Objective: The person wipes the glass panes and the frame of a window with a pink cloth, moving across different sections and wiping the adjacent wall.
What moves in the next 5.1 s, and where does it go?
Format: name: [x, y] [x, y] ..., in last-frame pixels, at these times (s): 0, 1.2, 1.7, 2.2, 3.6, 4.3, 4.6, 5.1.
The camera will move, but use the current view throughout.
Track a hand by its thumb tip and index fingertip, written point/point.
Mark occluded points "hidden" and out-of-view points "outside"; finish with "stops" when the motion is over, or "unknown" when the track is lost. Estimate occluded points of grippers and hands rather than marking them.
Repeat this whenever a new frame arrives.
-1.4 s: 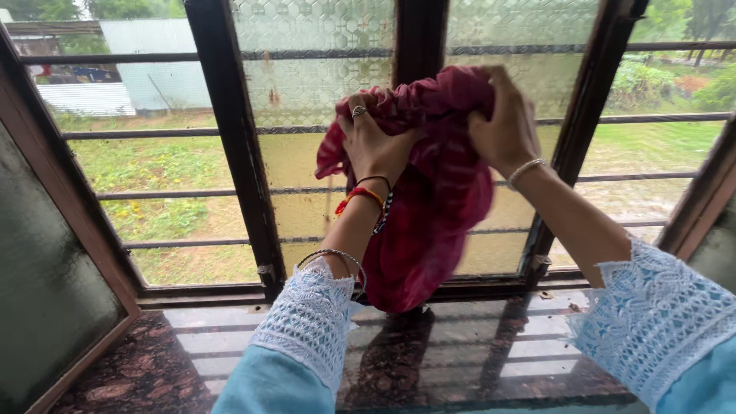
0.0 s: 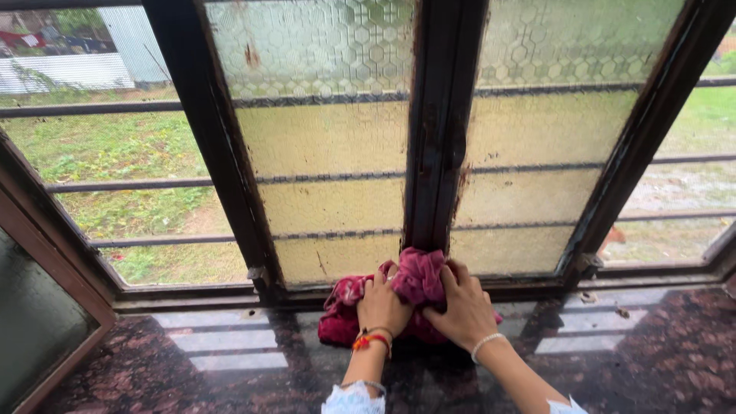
pink patterned cloth: [412, 293] [418, 298] [433, 313] [443, 327] [456, 339] [583, 339] [594, 311] [524, 339]
left hand: [416, 299]/[398, 268] [432, 293]/[409, 257] [427, 305]/[420, 283] [445, 311]/[429, 302] [442, 303]/[391, 296] [564, 309]/[521, 288] [569, 274]/[544, 259] [502, 298]/[465, 283]
right hand: [429, 310]/[441, 262] [457, 275]/[459, 246] [452, 284]/[463, 263] [475, 311]/[471, 290] [479, 376]/[488, 327] [623, 378]/[615, 345] [637, 349]/[637, 313] [556, 380]/[553, 348]

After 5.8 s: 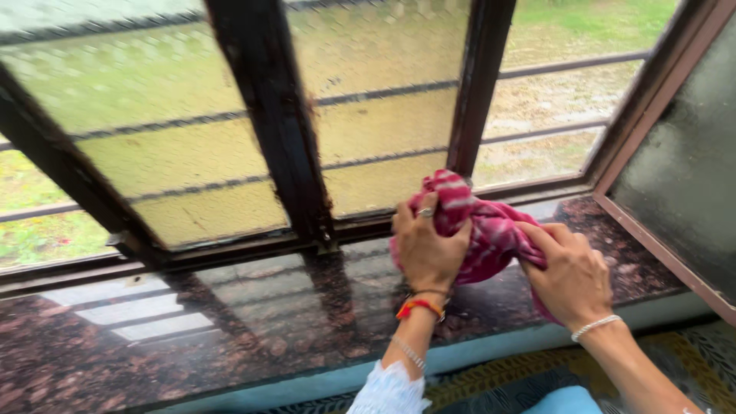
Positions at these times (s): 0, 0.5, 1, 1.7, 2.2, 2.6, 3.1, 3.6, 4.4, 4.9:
pink patterned cloth: [477, 236] [325, 279] [349, 264] [326, 274] [357, 283] [305, 223] [292, 259] [327, 263] [261, 278] [272, 290]
left hand: [466, 221]/[436, 198] [309, 278]/[268, 266] [319, 250]/[316, 241] [322, 245]/[322, 242] [308, 252]/[314, 244] [261, 132]/[260, 125] [297, 206]/[287, 194] [307, 240]/[302, 226] [147, 218]/[143, 218] [232, 258]/[213, 247]
right hand: [518, 258]/[518, 225] [389, 265]/[398, 246] [439, 198]/[452, 192] [369, 233]/[355, 219] [421, 248]/[430, 249] [319, 141]/[329, 116] [317, 202]/[337, 174] [333, 245]/[356, 245] [287, 242]/[299, 215] [269, 268]/[282, 246]

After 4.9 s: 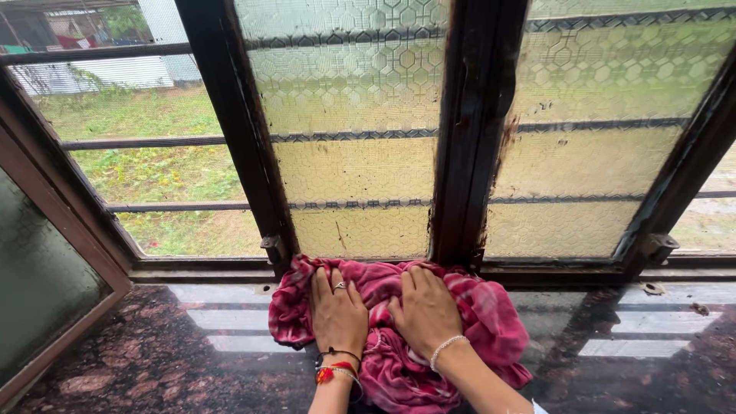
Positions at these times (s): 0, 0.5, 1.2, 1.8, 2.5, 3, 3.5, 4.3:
pink patterned cloth: [389, 328] [382, 329] [391, 326] [394, 326] [394, 328] [408, 344] [464, 347] [451, 308]
left hand: [351, 284]/[332, 270] [342, 287]/[333, 269] [356, 280]/[349, 265] [357, 283]/[360, 269] [358, 279]/[353, 269] [369, 304]/[370, 289] [385, 288]/[376, 287] [435, 256]/[425, 244]
right hand: [391, 302]/[405, 281] [382, 295]/[383, 269] [394, 294]/[395, 269] [391, 292]/[391, 264] [395, 290]/[398, 265] [404, 314]/[404, 287] [532, 303]/[536, 287] [478, 253]/[488, 240]

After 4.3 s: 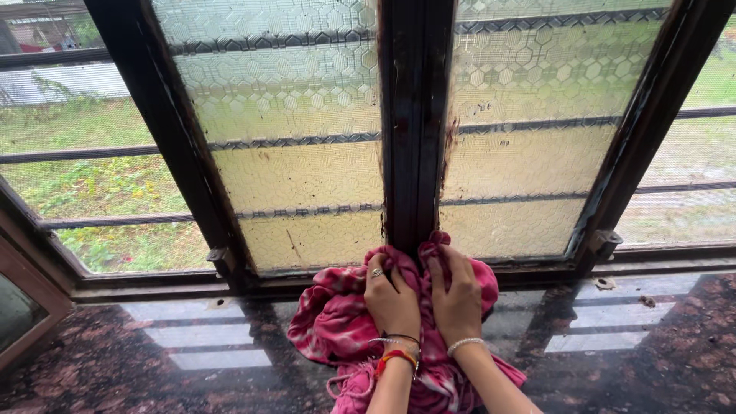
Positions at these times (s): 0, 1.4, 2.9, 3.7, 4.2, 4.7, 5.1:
pink patterned cloth: [397, 322] [382, 361] [141, 396] stops
brown-framed frosted glass window shutter: [23, 310] [23, 310] [23, 310] outside outside outside outside
left hand: [392, 266]/[382, 253] [331, 292]/[326, 288] [35, 321]/outside outside outside outside outside
right hand: [433, 261]/[443, 246] [429, 297]/[431, 284] [89, 344]/[63, 284] outside outside outside outside

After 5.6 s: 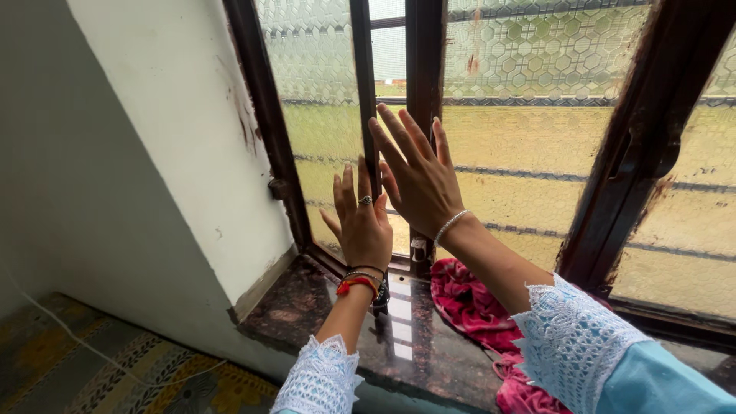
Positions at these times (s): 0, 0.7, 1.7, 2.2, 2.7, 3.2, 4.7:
pink patterned cloth: [477, 308] [477, 308] [477, 308] [477, 308] [477, 308] [544, 302] [426, 291]
brown-framed frosted glass window shutter: [322, 132] [345, 137] [341, 140] [344, 144] [347, 144] [338, 140] [338, 140]
left hand: [385, 198]/[363, 163] [415, 180]/[394, 136] [420, 173]/[397, 130] [420, 171]/[398, 128] [421, 170]/[400, 128] [427, 201]/[403, 173] [309, 233]/[295, 225]
right hand: [379, 171]/[374, 122] [405, 185]/[395, 143] [407, 247]/[404, 242] [395, 266]/[401, 267] [415, 279]/[418, 280] [456, 297]/[449, 267] [374, 317]/[370, 286]

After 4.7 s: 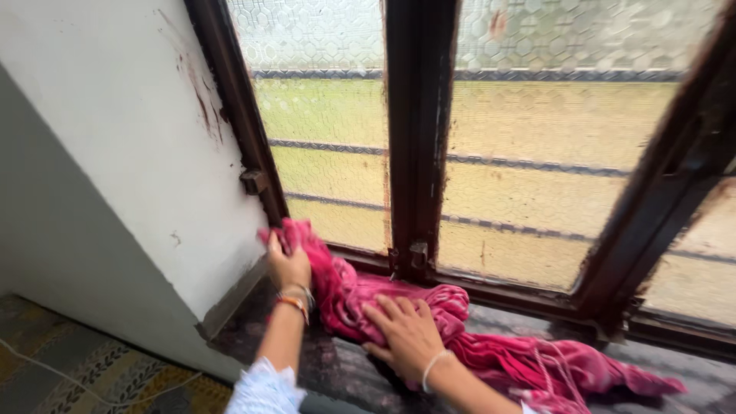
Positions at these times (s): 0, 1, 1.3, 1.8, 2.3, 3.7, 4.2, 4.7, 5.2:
pink patterned cloth: [443, 328] [437, 315] [451, 323] [445, 306] [454, 317] [461, 305] [479, 321] [446, 340] [436, 343]
left hand: [291, 234]/[275, 225] [348, 256]/[344, 254] [380, 265]/[381, 263] [300, 232]/[293, 229] [362, 260]/[361, 246] [394, 252]/[393, 232] [399, 264]/[400, 251] [258, 246]/[244, 235] [310, 283]/[296, 265]
right hand: [369, 333]/[364, 297] [368, 343]/[365, 303] [387, 360]/[386, 324] [385, 328]/[382, 285] [385, 334]/[387, 294] [414, 271]/[410, 249] [430, 308]/[428, 283] [355, 351]/[354, 314] [344, 387]/[335, 354]

